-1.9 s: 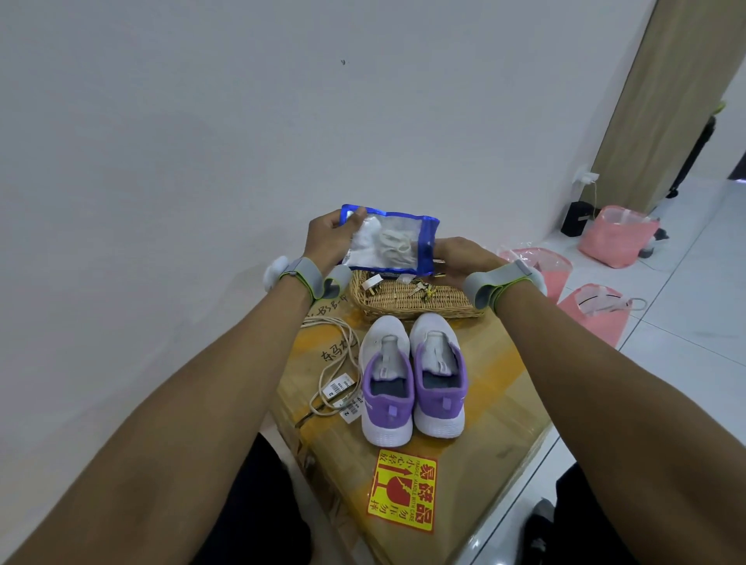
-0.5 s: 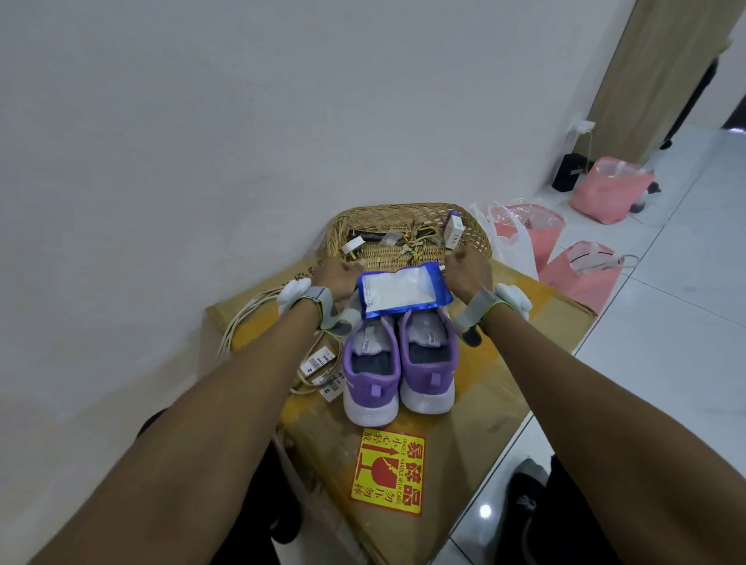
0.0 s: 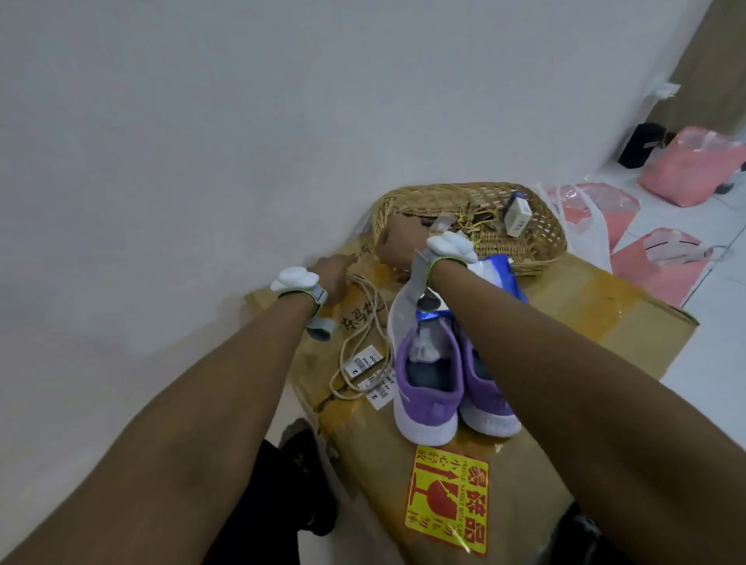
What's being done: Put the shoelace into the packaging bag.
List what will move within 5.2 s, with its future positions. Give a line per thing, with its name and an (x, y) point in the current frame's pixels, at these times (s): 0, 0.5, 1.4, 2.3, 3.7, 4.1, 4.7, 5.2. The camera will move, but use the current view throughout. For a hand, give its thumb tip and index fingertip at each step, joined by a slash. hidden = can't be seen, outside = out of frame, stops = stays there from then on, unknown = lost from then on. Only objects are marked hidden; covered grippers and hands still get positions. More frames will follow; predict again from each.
beige shoelace: (360, 338) (355, 339) outside outside outside outside (492, 55) (561, 67)
left hand: (340, 279)/(351, 253) (341, 286)/(337, 289) (252, 131)/(255, 132) (386, 4)/(382, 33) outside/(429, 47) (444, 35)/(455, 43) (432, 46)/(444, 77) (495, 105)/(490, 123)
right hand: (384, 246)/(388, 244) (363, 279)/(364, 267) outside/(384, 20) (386, 70)/(413, 92) outside/(498, 46) outside/(499, 42) (451, 19)/(442, 67) (550, 34)/(503, 68)

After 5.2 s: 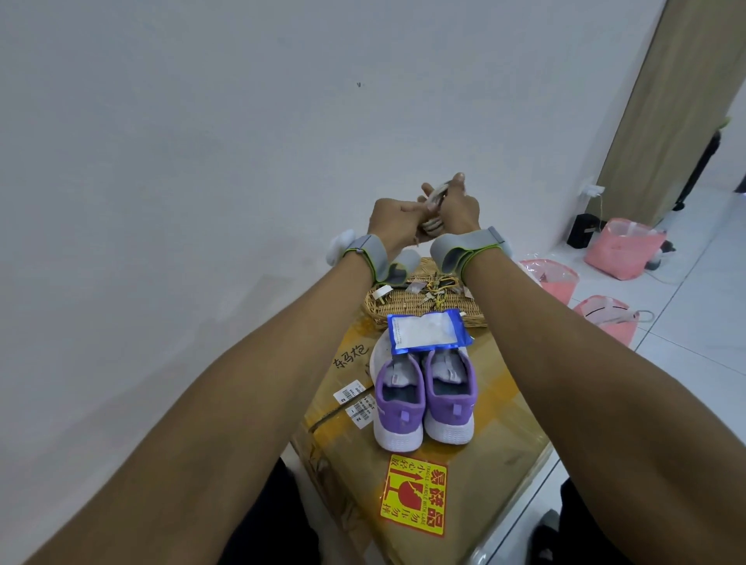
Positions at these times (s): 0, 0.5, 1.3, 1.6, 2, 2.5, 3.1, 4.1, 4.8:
blue-edged clear packaging bag: (427, 331) (444, 330) (427, 289) (416, 283) (419, 276) (414, 261) (410, 253) (408, 269) (426, 247)
beige shoelace: (434, 210) (498, 268) (461, 262) (447, 259) (428, 256) hidden hidden (409, 280) (427, 256)
left hand: (431, 212)/(429, 221) (464, 335)/(448, 287) (437, 311)/(423, 290) (420, 306)/(411, 282) (425, 297)/(413, 264) (429, 286)/(407, 248) (422, 268)/(405, 237) (418, 267)/(396, 236) (399, 213)/(396, 220)
right hand: (459, 177)/(435, 192) (506, 243)/(494, 262) (439, 282)/(436, 289) (423, 267)/(422, 275) (425, 259)/(419, 262) (423, 249)/(420, 246) (425, 234)/(420, 237) (421, 231)/(423, 233) (435, 206)/(449, 195)

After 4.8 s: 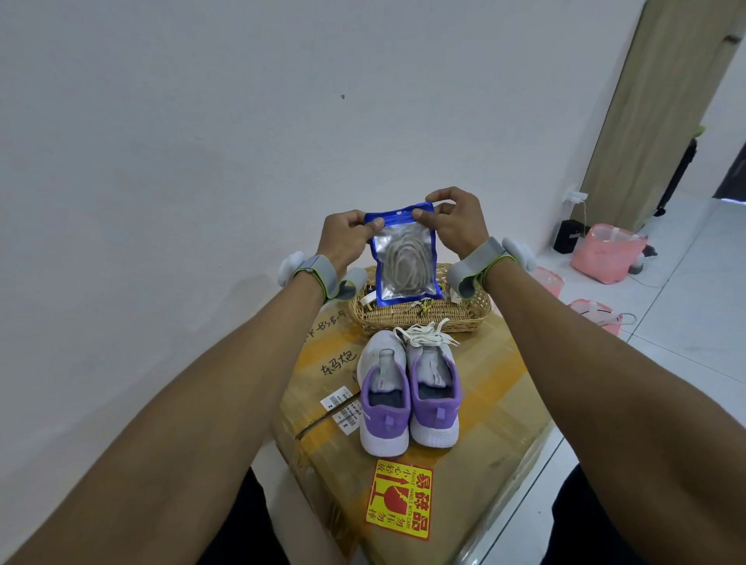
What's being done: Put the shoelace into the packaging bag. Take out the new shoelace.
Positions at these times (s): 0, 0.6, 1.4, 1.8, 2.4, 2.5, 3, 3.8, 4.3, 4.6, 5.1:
blue-edged clear packaging bag: (404, 255) (414, 264) (416, 280) (419, 299) (434, 305) stops
beige shoelace: (407, 263) (415, 269) (414, 283) (420, 306) hidden hidden hidden (427, 308) stops
white shoelace: (428, 335) (428, 335) (428, 335) (428, 335) (432, 321) (442, 302) (488, 310) (479, 333) (487, 336) (488, 340) (494, 334)
left hand: (381, 222)/(378, 229) (402, 227)/(398, 233) (383, 289)/(378, 295) (387, 294)/(380, 298) (419, 320)/(417, 321) (429, 304)/(426, 306) (462, 273)/(459, 283) (474, 233)/(476, 244) (459, 193)/(469, 194) (453, 252)/(452, 256) (467, 264)/(480, 264)
right hand: (416, 215)/(429, 204) (414, 219)/(430, 205) (432, 278)/(441, 276) (435, 286)/(447, 281) (443, 320)/(439, 314) (457, 298)/(457, 291) (519, 312)/(514, 303) (525, 252)/(522, 256) (469, 310)/(475, 315) (491, 268)/(482, 282) (481, 240)/(488, 255)

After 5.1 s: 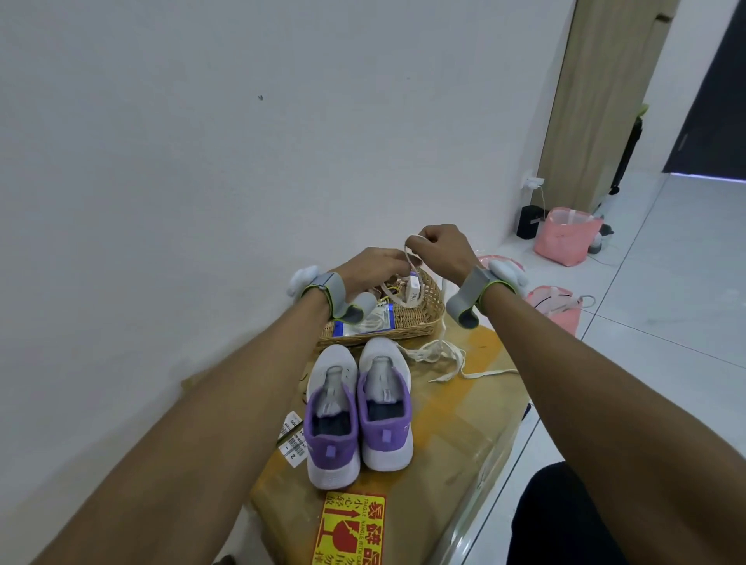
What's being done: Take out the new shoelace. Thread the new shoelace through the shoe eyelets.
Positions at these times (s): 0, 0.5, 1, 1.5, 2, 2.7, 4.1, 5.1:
white shoelace: (436, 344) (435, 352) (432, 353) (432, 349) (436, 351) (438, 363) (421, 368) (420, 371)
left hand: (401, 271)/(414, 270) (327, 225)/(336, 226) (383, 275)/(403, 265) (345, 236)/(348, 219) (378, 257)/(387, 257) (391, 264)/(405, 263) (374, 368)/(372, 355) (387, 365)/(385, 364)
right hand: (413, 244)/(423, 259) (440, 279)/(437, 297) (410, 232)/(411, 246) (439, 284)/(448, 300) (444, 199)/(439, 226) (433, 301)/(416, 294) (402, 336)/(411, 350) (403, 349)/(408, 352)

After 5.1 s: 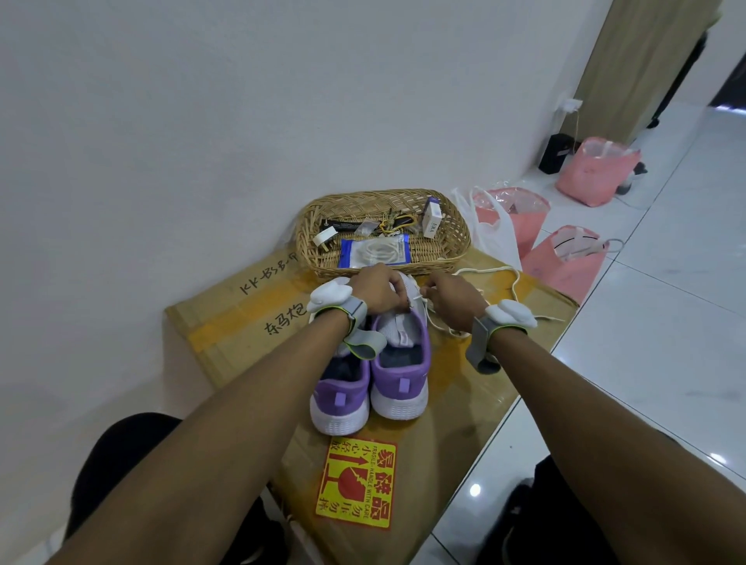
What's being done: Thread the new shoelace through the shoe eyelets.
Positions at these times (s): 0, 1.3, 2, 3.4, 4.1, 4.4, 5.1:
white shoelace: (441, 312) (439, 320) (432, 311) (468, 280) (375, 284) (382, 299) (385, 295)
left hand: (405, 304)/(403, 303) (406, 301)/(398, 293) (383, 272)/(383, 280) (370, 301)/(368, 307) (344, 262)/(349, 256) (378, 300)/(377, 288) (374, 292)/(366, 298)
right hand: (424, 287)/(428, 291) (410, 286)/(426, 307) (398, 277)/(394, 286) (389, 296)/(391, 299) (387, 303)/(393, 287) (399, 299)/(395, 287) (398, 295)/(406, 288)

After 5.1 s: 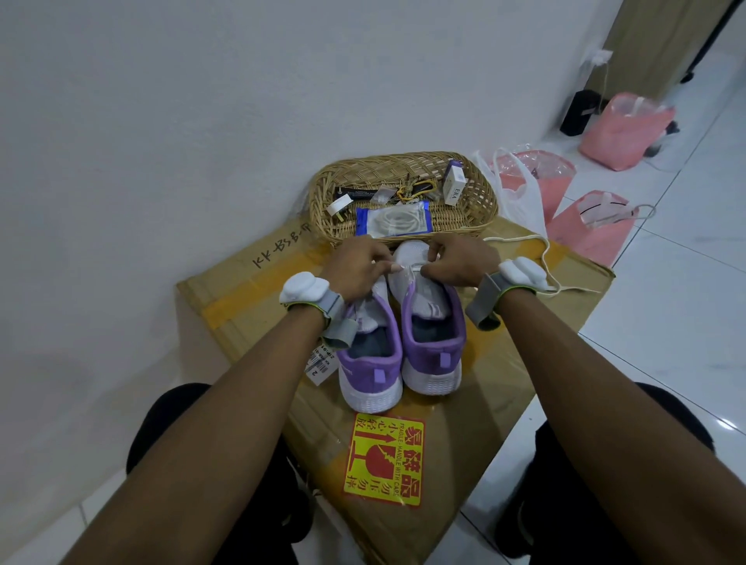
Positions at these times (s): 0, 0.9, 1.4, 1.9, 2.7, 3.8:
white shoelace: (408, 268) (398, 264) (398, 267) (399, 265) (437, 274) (456, 274)
left hand: (396, 265)/(388, 271) (365, 252)/(362, 261) (388, 268)/(388, 256) (378, 251)/(371, 250) (396, 255)/(409, 241) (408, 270)/(413, 247)
right hand: (422, 267)/(431, 260) (424, 267)/(434, 261) (422, 268)/(433, 261) (424, 270)/(435, 263) (442, 277)/(447, 281) (463, 254)/(465, 256)

